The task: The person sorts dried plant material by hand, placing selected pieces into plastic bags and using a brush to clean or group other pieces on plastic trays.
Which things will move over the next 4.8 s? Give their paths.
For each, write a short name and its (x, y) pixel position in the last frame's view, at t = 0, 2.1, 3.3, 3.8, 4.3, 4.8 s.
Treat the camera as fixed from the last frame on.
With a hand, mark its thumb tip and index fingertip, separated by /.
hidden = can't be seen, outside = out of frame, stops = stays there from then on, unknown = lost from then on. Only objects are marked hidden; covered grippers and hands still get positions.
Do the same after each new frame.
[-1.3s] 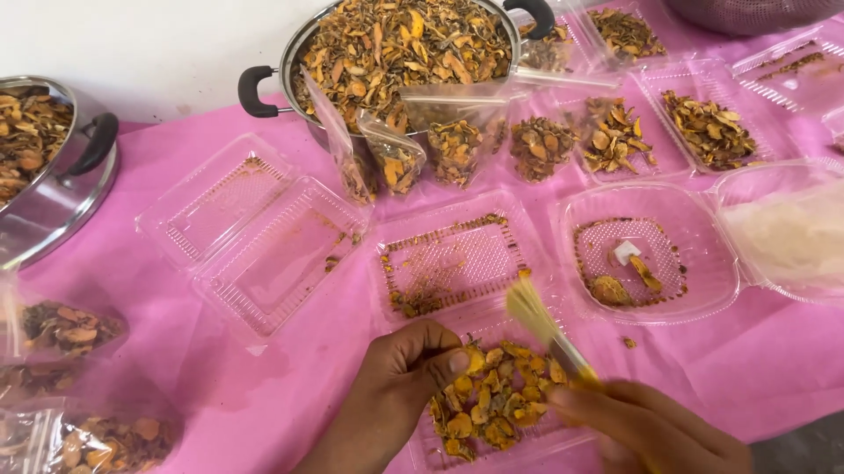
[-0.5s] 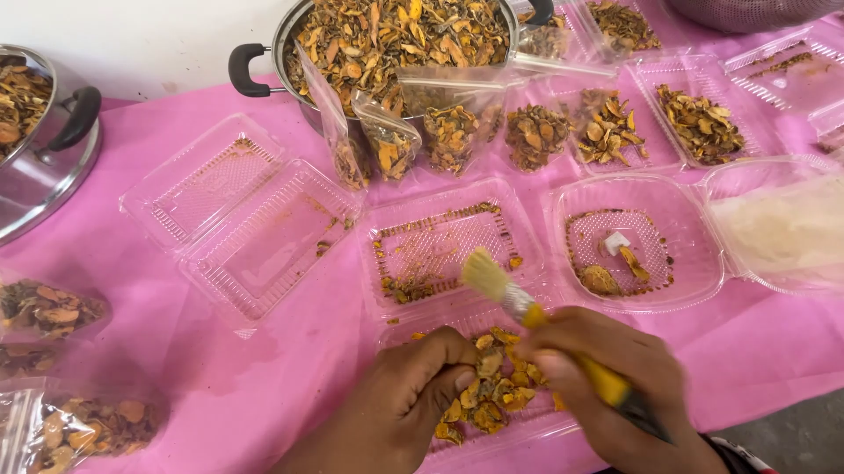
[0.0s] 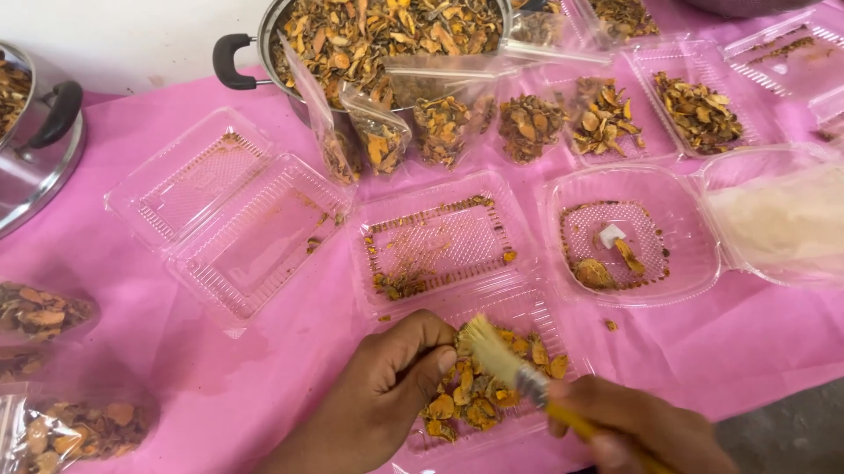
yellow-handled paintbrush: (567, 412) (576, 371) (526, 353) (555, 372) (558, 368) (621, 386)
rounded yellow dried slice: (466, 348) hidden (605, 205) stops
orange dried slice: hidden hidden hidden (496, 378) (482, 366) (474, 341)
left hand: (452, 353)/(453, 373) (458, 365)/(430, 380) (423, 349)/(436, 350) (480, 371)/(472, 400) (473, 372)/(460, 398) (459, 357)/(433, 383)
right hand: (602, 440)/(568, 394) (589, 433)/(579, 353) (517, 405)/(497, 386) (525, 402)/(509, 377) (546, 391)/(515, 352) (630, 378)/(601, 348)

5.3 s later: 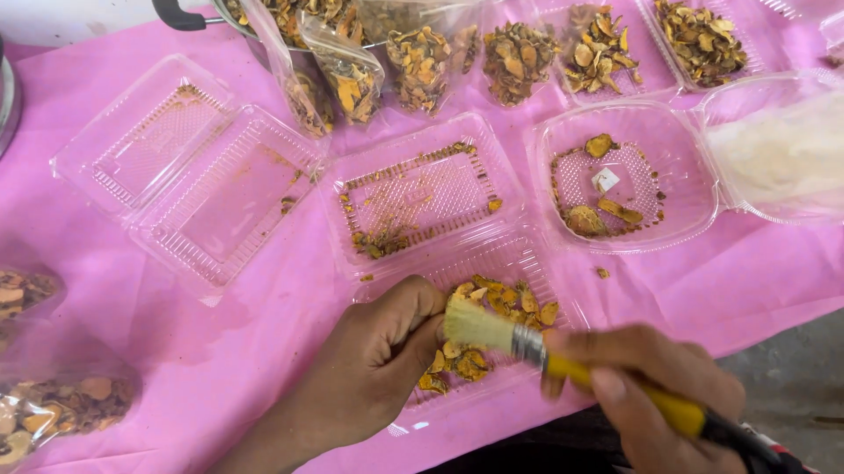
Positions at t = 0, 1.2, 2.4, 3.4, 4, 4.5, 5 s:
yellow-handled paintbrush: (593, 375) (633, 330) (602, 381) (596, 261) (481, 281) (472, 279) (481, 277)
orange dried slice: (458, 307) (454, 311) (453, 305) (527, 257) (616, 194) stops
left hand: (446, 321)/(431, 345) (447, 327)/(425, 351) (442, 319)/(412, 343) (452, 323)/(450, 329) (409, 283)/(408, 275) (403, 285)/(409, 286) (400, 285)/(406, 301)
right hand: (600, 373)/(555, 344) (624, 339)/(585, 308) (619, 402)/(583, 352) (553, 259)/(526, 269) (461, 337)/(428, 331) (435, 337)/(441, 339) (477, 343)/(456, 343)

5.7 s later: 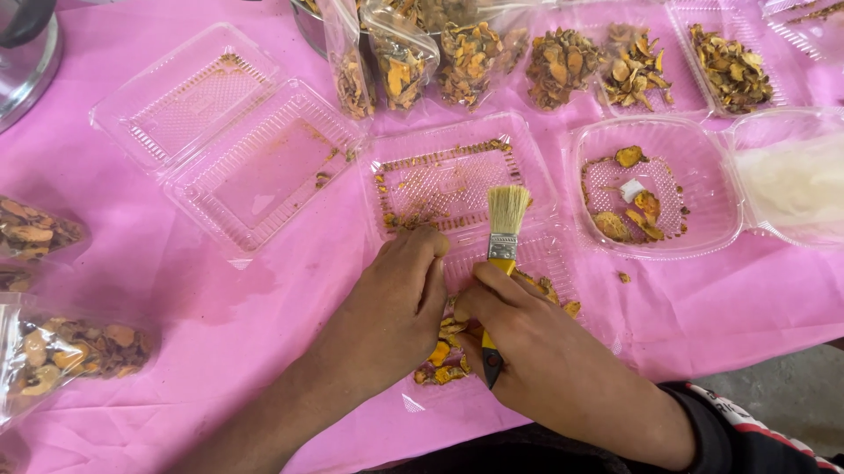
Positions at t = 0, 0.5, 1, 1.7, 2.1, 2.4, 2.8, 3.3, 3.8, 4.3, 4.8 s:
yellow-handled paintbrush: (498, 283) (496, 287) (565, 269) (618, 305) (635, 371) (615, 380) (635, 367) (613, 364) (537, 302) (554, 267) (649, 260)
left hand: (441, 265)/(444, 281) (440, 268)/(440, 285) (475, 302)/(474, 303) (480, 311)/(465, 330) (484, 302)/(463, 327) (481, 304)/(475, 324) (477, 303)/(458, 326) (481, 297)/(471, 319) (481, 299)/(478, 326) (485, 313)/(473, 332) (475, 304)/(453, 325)
right hand: (466, 343)/(462, 331) (453, 348)/(462, 338) (508, 308)/(512, 304) (619, 306)/(571, 238) (674, 391)/(609, 344) (653, 397)/(578, 361) (692, 377)/(615, 346) (637, 386)/(591, 351) (515, 324)/(507, 304) (517, 284)/(514, 272) (650, 263)/(622, 222)

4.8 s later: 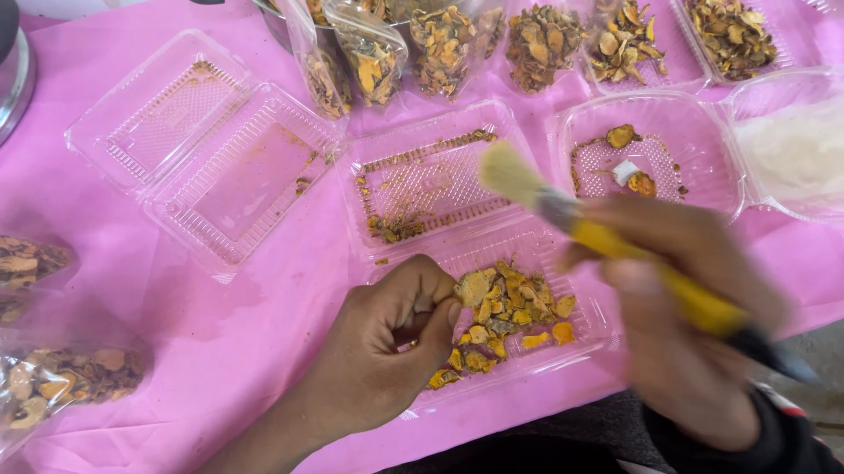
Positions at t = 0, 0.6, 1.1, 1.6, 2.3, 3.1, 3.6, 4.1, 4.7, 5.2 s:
yellow-handled paintbrush: (630, 257) (577, 386) (633, 363) (525, 280) (749, 144) (458, 292) (544, 255) (582, 359) (614, 336) (704, 203)
broad tan and yellow dried slice: (475, 287) (465, 280) (467, 288) (472, 298) (666, 158) (646, 197) stops
small dried slice fragment: hidden hidden hidden hidden hidden hidden (475, 300) (449, 301) hidden hidden
left hand: (459, 306)/(435, 331) (453, 300)/(445, 322) (458, 304)/(438, 325) (465, 313)/(447, 335) (413, 265)/(413, 235) (403, 273)/(415, 243) (469, 309)/(466, 326) (452, 298)/(441, 327) (449, 300)/(439, 326) (468, 310)/(443, 329)
right hand: (630, 262)/(603, 216) (599, 397)/(557, 358) (644, 437)/(596, 346) (504, 336)/(484, 294) (693, 158)/(685, 153) (424, 355)/(430, 357) (490, 303)/(489, 297) (643, 442)/(566, 368) (680, 419)/(606, 335) (633, 258)/(628, 226)

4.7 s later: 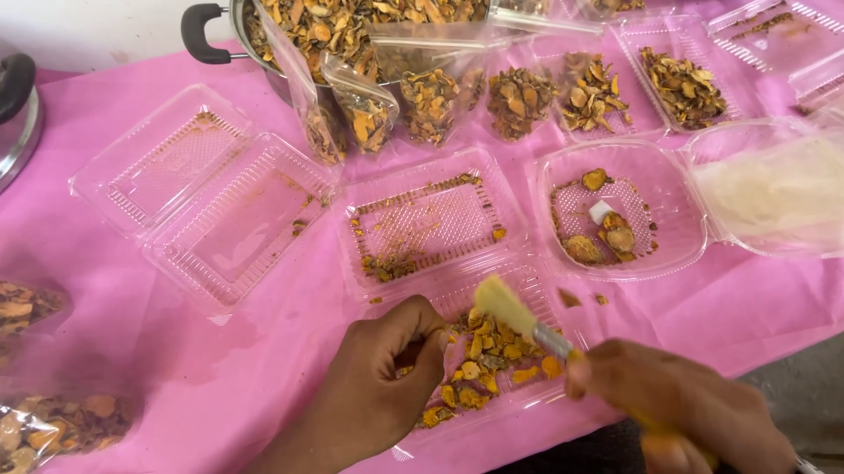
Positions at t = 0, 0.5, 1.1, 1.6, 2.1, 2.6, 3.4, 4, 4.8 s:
yellow-handled paintbrush: (593, 373) (666, 248) (680, 235) (628, 285) (576, 302) (575, 319) (597, 407) (550, 306) (543, 305)
pale orange dried slice: hidden hidden hidden hidden (507, 327) (500, 321) (480, 301) (491, 313) (491, 316)
left hand: (441, 340)/(432, 366) (459, 349)/(436, 369) (522, 282)/(503, 302) (505, 239)/(520, 236) (483, 335)/(500, 329) (491, 330)/(484, 350) (477, 312)/(474, 333) (482, 317)/(477, 346) (480, 324)/(481, 339)
right hand: (656, 451)/(588, 372) (609, 297)/(602, 268) (637, 254)/(623, 252) (594, 336)/(559, 310) (518, 342)/(516, 342) (528, 326)/(514, 312) (652, 453)/(551, 390) (513, 336)/(509, 310) (498, 333)/(495, 315)

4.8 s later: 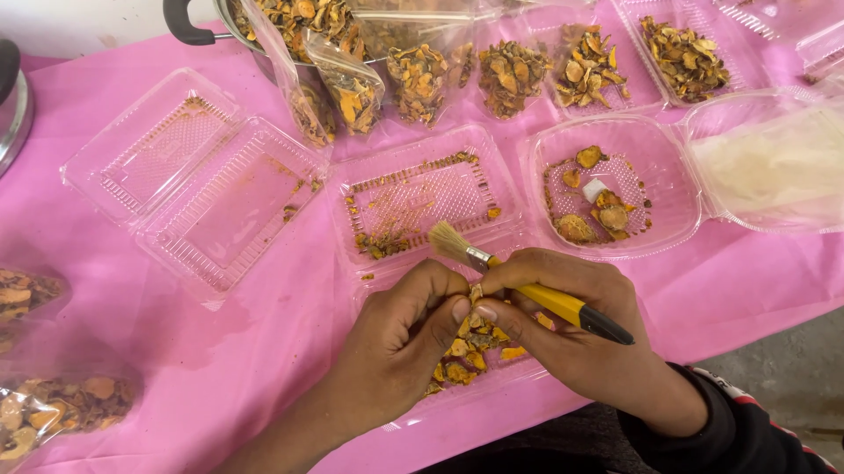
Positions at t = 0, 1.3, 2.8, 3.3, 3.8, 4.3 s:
yellow-handled paintbrush: (526, 283) (539, 280) (518, 252) (496, 261) (498, 273) (606, 319)
pale orange dried slice: (476, 295) (481, 295) (611, 216) stops
thin yellow dried slice: hidden hidden hidden hidden (470, 299) (459, 284)
left hand: (465, 303)/(467, 318) (471, 304)/(482, 312) (446, 299)/(445, 310) (438, 302)/(439, 310) (467, 300)/(463, 325) (452, 282)/(438, 308)
right hand: (481, 311)/(479, 294) (483, 309)/(483, 283) (508, 293)/(480, 274) (511, 308)/(479, 290) (482, 293)/(479, 301) (605, 321)/(601, 267)

